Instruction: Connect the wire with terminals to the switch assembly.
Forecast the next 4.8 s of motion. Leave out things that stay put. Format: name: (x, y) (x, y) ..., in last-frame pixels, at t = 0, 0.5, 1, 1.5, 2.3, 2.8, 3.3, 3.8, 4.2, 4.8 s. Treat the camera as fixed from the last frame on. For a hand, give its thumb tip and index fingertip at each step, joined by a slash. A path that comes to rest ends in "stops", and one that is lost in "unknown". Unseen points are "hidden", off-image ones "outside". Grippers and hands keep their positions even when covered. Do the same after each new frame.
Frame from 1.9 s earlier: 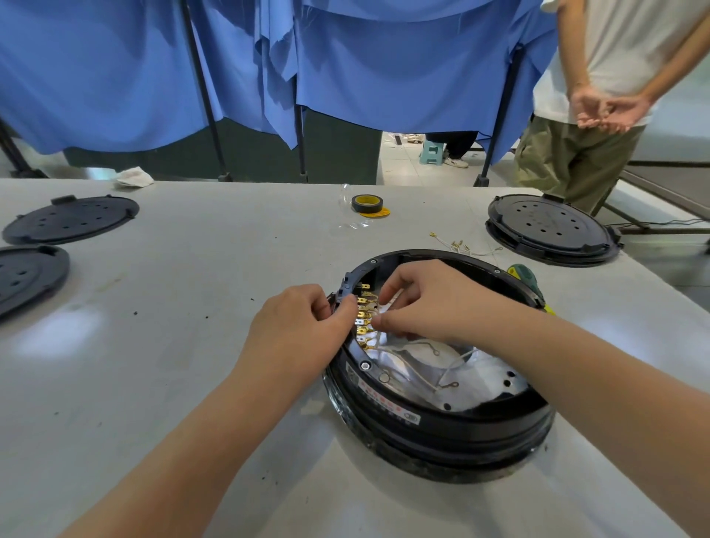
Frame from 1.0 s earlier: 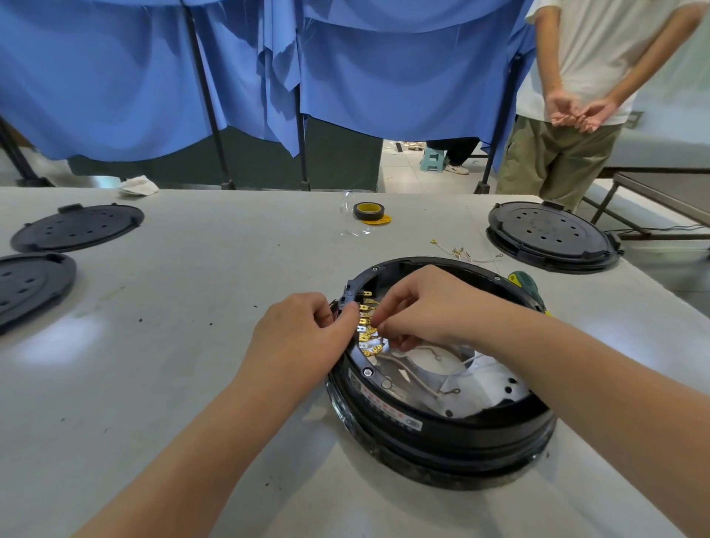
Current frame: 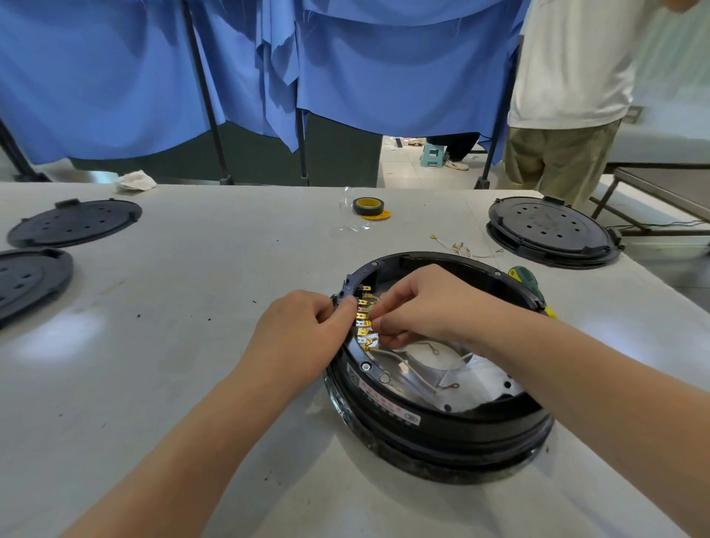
white wire with brass terminals: (408, 365) (407, 365) (407, 365) (406, 364) (406, 364) (413, 375) (418, 375) (411, 368) stops
left hand: (353, 293)/(319, 332) (352, 291)/(316, 332) (352, 292)/(319, 334) (353, 293)/(321, 333) (352, 294)/(318, 332) (350, 295)/(315, 332) (351, 294)/(315, 332) (351, 293)/(317, 331) (351, 293)/(316, 331) (354, 296)/(306, 342)
right hand: (376, 332)/(372, 329) (371, 332)/(369, 330) (368, 333)/(368, 331) (367, 334)/(367, 328) (365, 328)/(367, 325) (364, 349)/(365, 348) (358, 350)/(367, 349) (365, 348)/(365, 347) (365, 345)/(365, 344) (363, 343)/(371, 342)

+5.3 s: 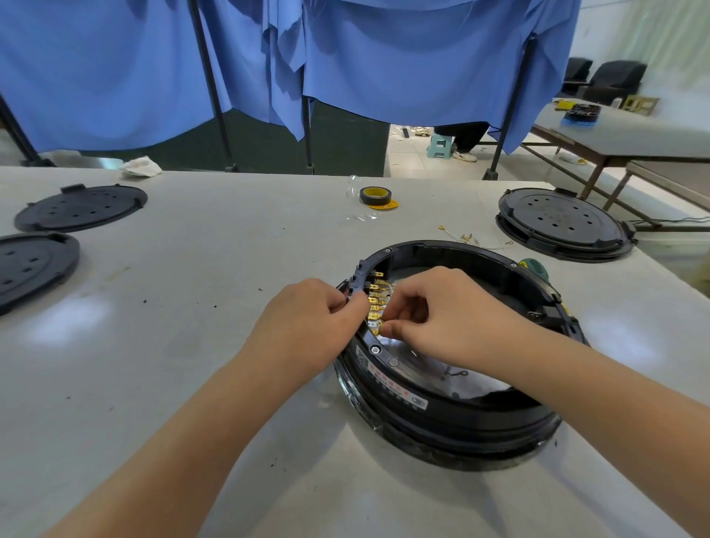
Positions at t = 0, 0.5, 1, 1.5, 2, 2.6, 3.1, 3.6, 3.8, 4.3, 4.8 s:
white wire with brass terminals: (426, 361) (429, 363) hidden hidden hidden hidden hidden hidden hidden hidden (411, 351)
left hand: (363, 289)/(319, 326) (363, 290)/(332, 334) (362, 289)/(321, 334) (363, 290)/(320, 332) (365, 291)/(321, 332) (363, 290)/(320, 329) (360, 292)/(317, 329) (359, 291)/(325, 336) (359, 291)/(317, 331) (358, 289)/(317, 331) (361, 255)/(332, 286)
right hand: (371, 328)/(384, 328) (368, 330)/(387, 332) (369, 327)/(387, 331) (373, 320)/(383, 331) (371, 319)/(381, 324) (369, 317)/(381, 321) (360, 323)/(373, 325) (368, 321)/(367, 332) (366, 320)/(364, 332) (367, 318)/(365, 331) (403, 280)/(403, 276)

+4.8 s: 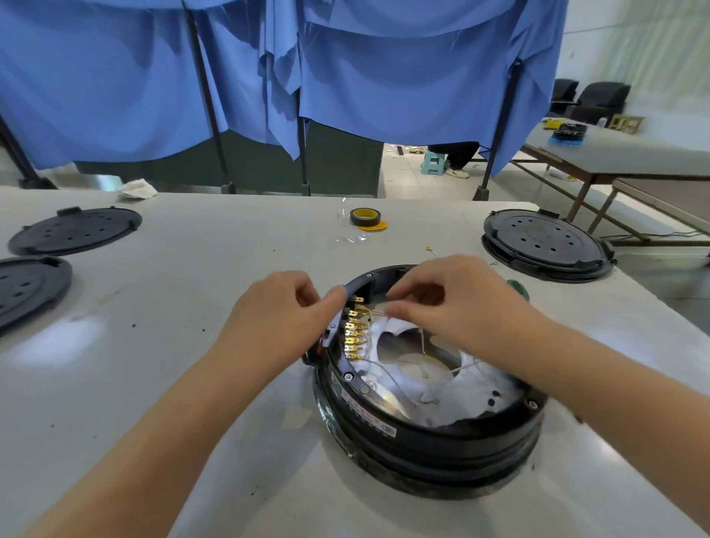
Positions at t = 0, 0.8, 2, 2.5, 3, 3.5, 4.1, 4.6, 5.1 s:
white wire with brass terminals: hidden hidden hidden hidden hidden hidden (464, 266) (389, 269) (386, 296)
left hand: (343, 282)/(315, 313) (372, 266)/(375, 271) (373, 267)/(375, 271) (372, 267)/(375, 272) (373, 267)/(376, 272) (373, 266)/(376, 271) (372, 267)/(375, 272) (379, 245)/(382, 260) (385, 275)/(388, 286)
right hand: (383, 308)/(383, 303) (469, 269)/(466, 268) (465, 277)/(463, 273) (465, 269)/(461, 271) (466, 262)/(459, 263) (459, 271)/(455, 275) (467, 259)/(466, 262) (398, 282)/(399, 282) (379, 308)/(377, 306)

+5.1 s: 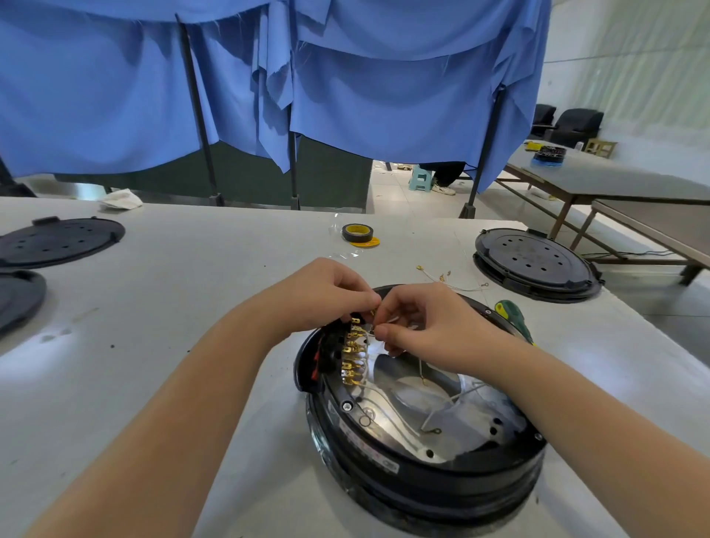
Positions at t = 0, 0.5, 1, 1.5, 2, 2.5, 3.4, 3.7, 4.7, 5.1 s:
white wire with brass terminals: (383, 317) (381, 323) (387, 319) (400, 311) (399, 293) (396, 296) (394, 295) (393, 294) (389, 316) (406, 330)
left hand: (382, 295)/(386, 307) (375, 314)/(389, 313) (366, 297)/(378, 289) (362, 287)/(381, 279) (360, 275)/(375, 269) (359, 277)/(376, 273) (362, 280)/(379, 273) (363, 280)/(379, 272) (375, 291)/(379, 274) (377, 290)/(382, 275)
right hand: (376, 330)/(374, 328) (379, 334)/(373, 324) (376, 341)/(373, 318) (383, 340)/(373, 334) (369, 345)/(366, 339) (360, 343)/(354, 340) (356, 340)/(351, 336) (352, 337)/(347, 336) (383, 288)/(377, 300) (376, 303)/(376, 305)

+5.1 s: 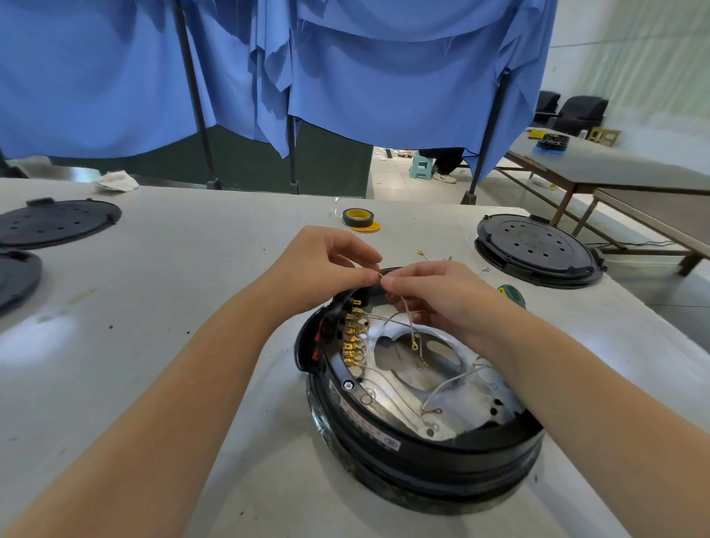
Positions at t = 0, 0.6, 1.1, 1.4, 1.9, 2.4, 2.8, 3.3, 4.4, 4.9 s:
white wire with brass terminals: (408, 313) (416, 337) (416, 341) (417, 345) (418, 346) (418, 348) (419, 350) (397, 325) stops
white wire with brass terminals: hidden hidden hidden hidden hidden hidden hidden hidden (443, 265) (443, 227)
left hand: (379, 272)/(384, 256) (367, 279)/(353, 284) (365, 279)/(357, 283) (365, 281)/(356, 284) (365, 283)/(356, 285) (365, 282)/(356, 286) (365, 283)/(355, 286) (367, 279)/(350, 288) (375, 271)/(365, 282) (377, 271)/(366, 279)
right hand: (378, 285)/(378, 287) (365, 304)/(365, 307) (362, 304)/(364, 310) (361, 304)/(359, 306) (360, 304)/(359, 305) (360, 303)/(360, 310) (359, 303)/(361, 308) (397, 267)/(397, 268) (455, 278)/(468, 280) (439, 232)/(439, 237)

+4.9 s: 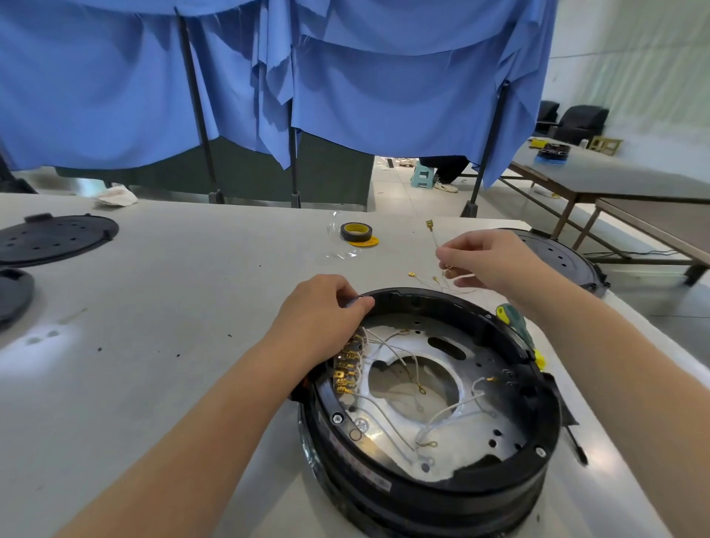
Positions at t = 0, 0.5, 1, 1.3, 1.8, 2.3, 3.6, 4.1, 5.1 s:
white wire with brass terminals: (439, 246) (386, 351) (380, 362) (382, 364) (377, 364) (375, 361) (369, 364) (369, 364) (385, 369)
left hand: (372, 292)/(361, 299) (360, 298)/(344, 298) (343, 327)/(304, 353) (340, 328)/(303, 355) (336, 331)/(304, 356) (336, 331)/(304, 356) (337, 331)/(305, 355) (341, 320)/(303, 349) (363, 293)/(366, 293)
right hand: (435, 252)/(435, 256) (379, 341)/(386, 345) (378, 360)/(381, 369) (384, 368)/(387, 375) (377, 368)/(380, 377) (368, 368)/(371, 374) (363, 372)/(364, 375) (361, 365)/(370, 373) (442, 287)/(441, 289)

